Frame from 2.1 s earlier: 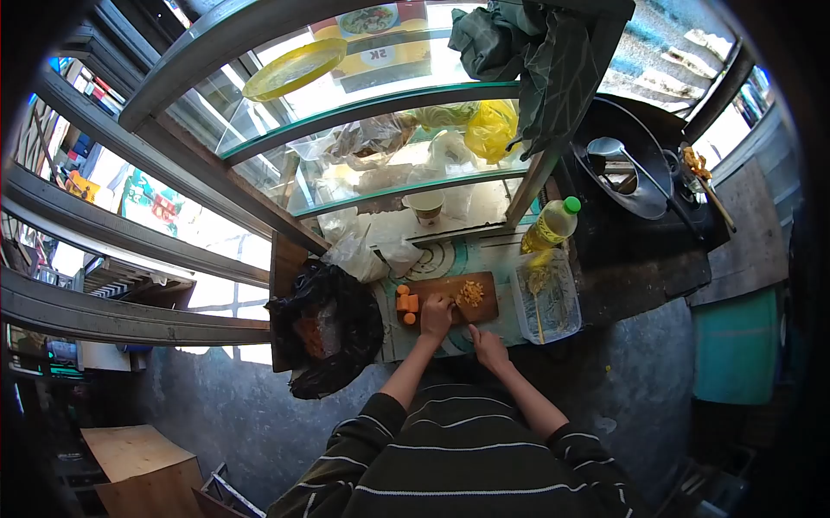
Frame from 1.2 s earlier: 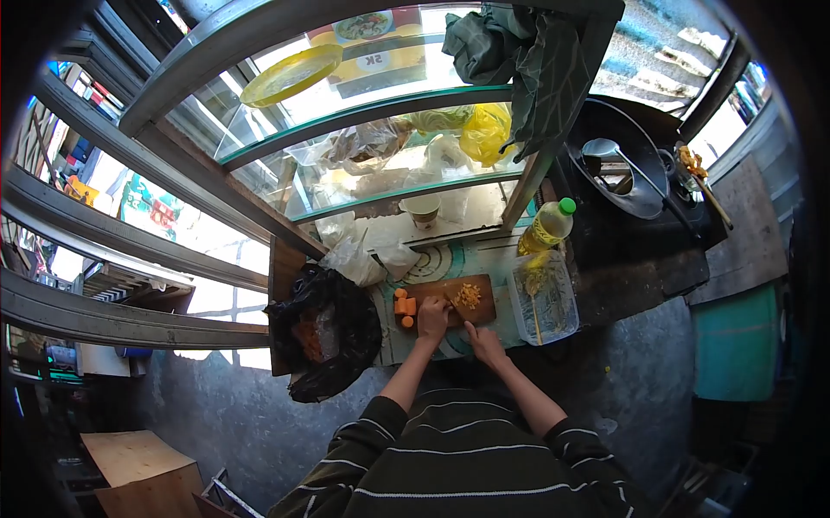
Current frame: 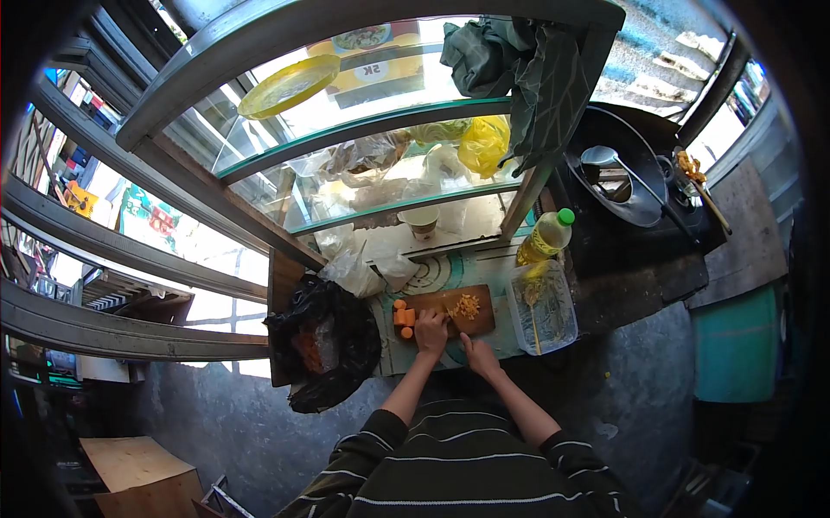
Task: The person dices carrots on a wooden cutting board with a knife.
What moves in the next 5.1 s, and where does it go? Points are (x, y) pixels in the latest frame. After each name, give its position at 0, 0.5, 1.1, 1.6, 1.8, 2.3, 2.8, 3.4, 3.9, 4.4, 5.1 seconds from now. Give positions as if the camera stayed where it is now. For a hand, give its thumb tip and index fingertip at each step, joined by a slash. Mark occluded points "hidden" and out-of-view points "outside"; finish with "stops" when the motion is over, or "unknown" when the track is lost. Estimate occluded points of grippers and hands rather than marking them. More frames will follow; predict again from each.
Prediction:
kitchen knife: (456, 328) (458, 334) (456, 328) (466, 330) (468, 329) (484, 331) (484, 331) (484, 337) (481, 334) (489, 343) (462, 349)
left hand: (447, 320)/(444, 317) (445, 319)/(443, 317) (446, 319)/(445, 316) (448, 320)/(443, 317) (448, 321)/(442, 312) (470, 315)/(457, 293) (469, 314)/(453, 291) (460, 299)/(449, 291) (463, 322)/(461, 312) (444, 320)/(440, 311) (445, 319)/(444, 317)
right hand: (464, 334)/(469, 351) (466, 341)/(470, 356) (464, 334)/(472, 352) (472, 333)/(478, 355) (477, 333)/(477, 357) (490, 342)/(496, 346) (494, 336)/(484, 352) (492, 345)/(485, 361) (489, 347)/(493, 352) (493, 350)/(495, 361) (469, 346)/(470, 365)

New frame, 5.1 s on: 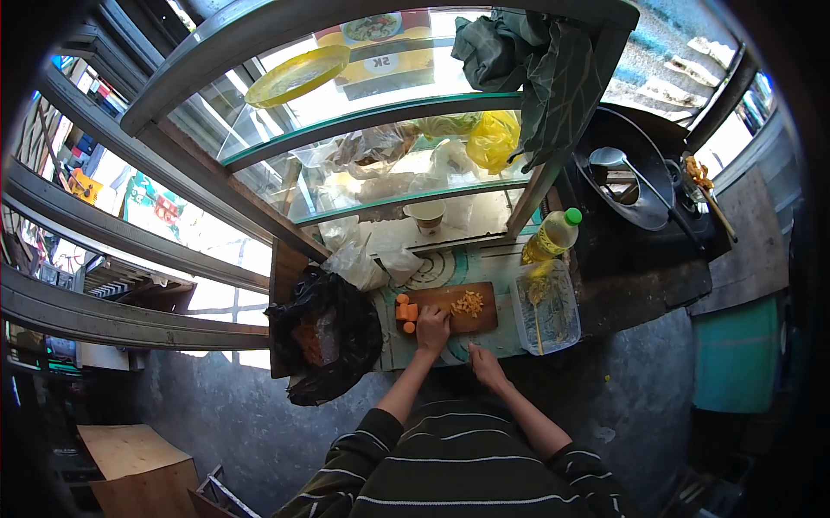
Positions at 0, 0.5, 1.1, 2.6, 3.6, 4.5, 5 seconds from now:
kitchen knife: (464, 346) (460, 334) (460, 330) (463, 328) (461, 332) (486, 331) (468, 344)
left hand: (447, 316)/(447, 313) (447, 317)/(447, 314) (448, 316)/(446, 313) (448, 317)/(446, 315) (445, 318)/(446, 314) (474, 311)/(464, 299) (440, 295)/(438, 292)
right hand: (471, 344)/(471, 362) (468, 338)/(469, 354) (465, 334)/(472, 352) (474, 338)/(475, 362) (466, 335)/(472, 357) (493, 346)/(500, 351) (469, 345)/(471, 355)

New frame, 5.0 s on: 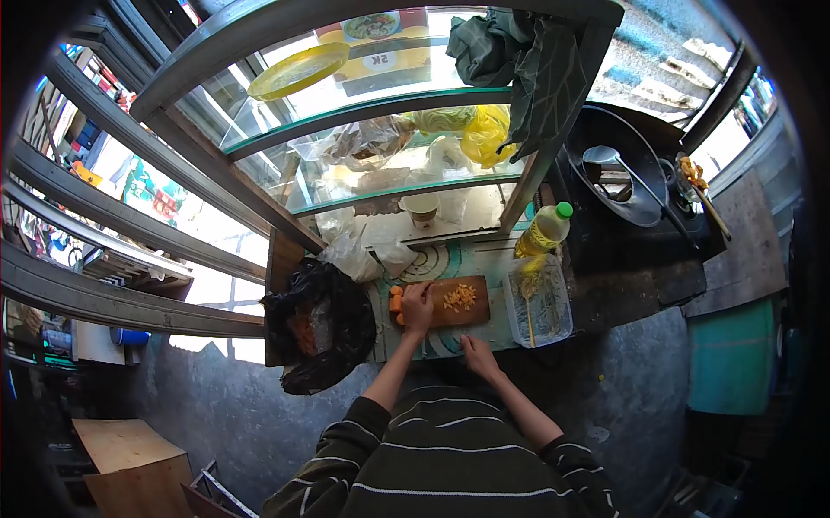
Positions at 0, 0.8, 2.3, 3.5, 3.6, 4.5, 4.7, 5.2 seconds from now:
kitchen knife: (460, 337) (482, 327) (458, 322) (461, 322) (461, 323) (458, 322) (454, 316) (458, 326)
carrot chunk: (399, 319) (399, 319) (401, 318) (442, 305) stops
left hand: (432, 286)/(431, 284) (464, 293)/(461, 288) (409, 323)/(395, 312) (446, 310)/(443, 298) stops
right hand: (462, 337)/(463, 347) (487, 332)/(481, 344) (466, 333)/(469, 339) (465, 328)/(464, 345) (465, 328)/(464, 346) (461, 326)/(465, 345) (459, 319)/(461, 338) (465, 333)/(466, 350)

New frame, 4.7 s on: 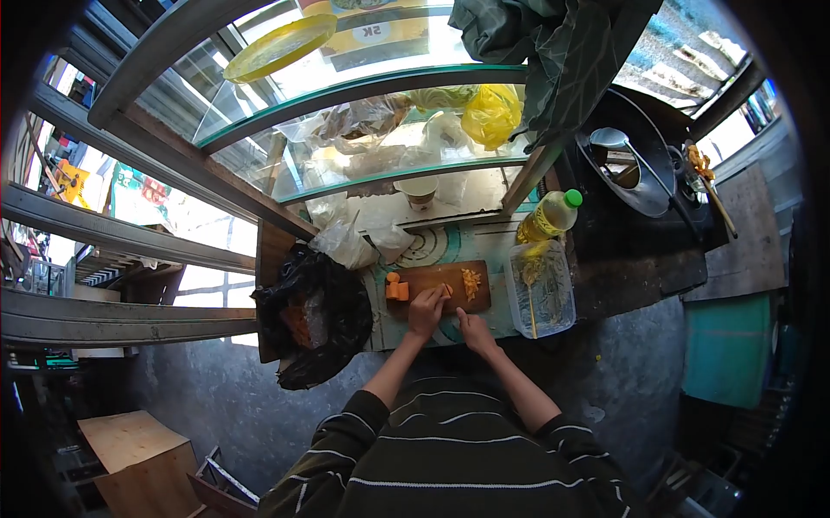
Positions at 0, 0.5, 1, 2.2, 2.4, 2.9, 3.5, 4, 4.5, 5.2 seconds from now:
right hand: (459, 308)/(461, 327) (465, 323)/(466, 338) (461, 317)/(464, 335) (458, 317)/(464, 335) (454, 310)/(460, 329) (463, 321)/(466, 343) (462, 323)/(467, 339) (461, 322)/(468, 337) (460, 319)/(467, 335) (464, 323)/(471, 345)

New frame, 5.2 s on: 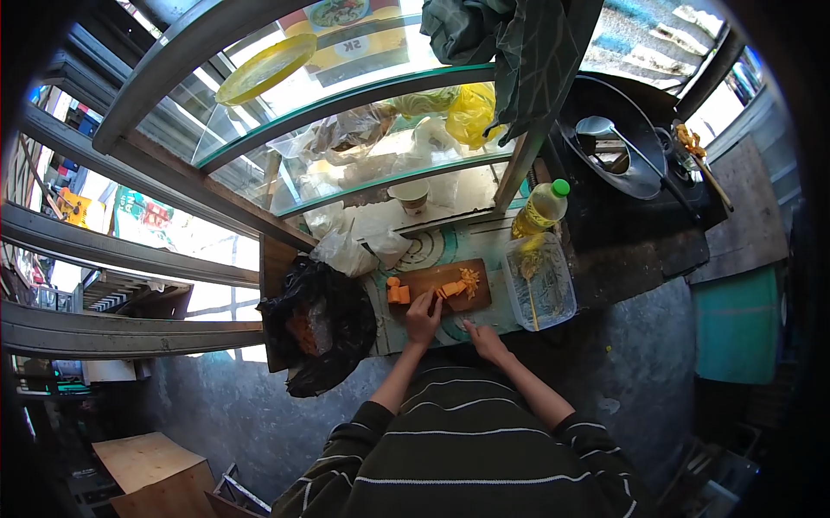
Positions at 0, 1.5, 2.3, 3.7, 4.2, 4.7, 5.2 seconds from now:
kitchen knife: (458, 317) (485, 335) (478, 322) (460, 311) (459, 307) (485, 331) (465, 314)
carrot chunk: (438, 294) (458, 288) (443, 296) (448, 291) stops
stack of carrot slices: (453, 289) (421, 281) stops
left hand: (440, 300)/(433, 289) (423, 290)/(418, 274) (442, 301)/(434, 293) (447, 299)/(442, 286) (447, 299)/(441, 280) (449, 298)/(451, 294) (452, 294)/(450, 286)
right hand: (465, 321)/(474, 342) (492, 340)/(496, 359) (482, 325)/(485, 346) (465, 316)/(470, 332) (464, 311)/(468, 328) (489, 332)/(492, 346) (470, 320)/(469, 330)

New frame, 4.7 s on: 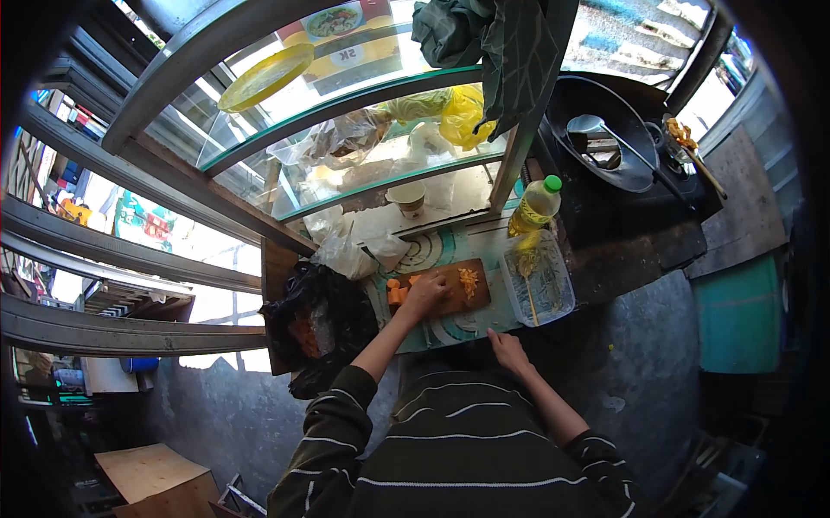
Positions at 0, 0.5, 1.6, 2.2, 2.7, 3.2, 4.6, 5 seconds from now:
kitchen knife: (485, 329) (465, 313) (463, 313) (460, 309) (460, 312) (458, 309) (457, 301) (455, 301)
right hand: (490, 330)/(493, 344) (470, 318)/(469, 329) (469, 320)/(472, 333) (466, 314)/(469, 326) (467, 318)/(469, 331) (464, 314)/(467, 327) (463, 307)/(465, 321) (461, 307)/(465, 322)

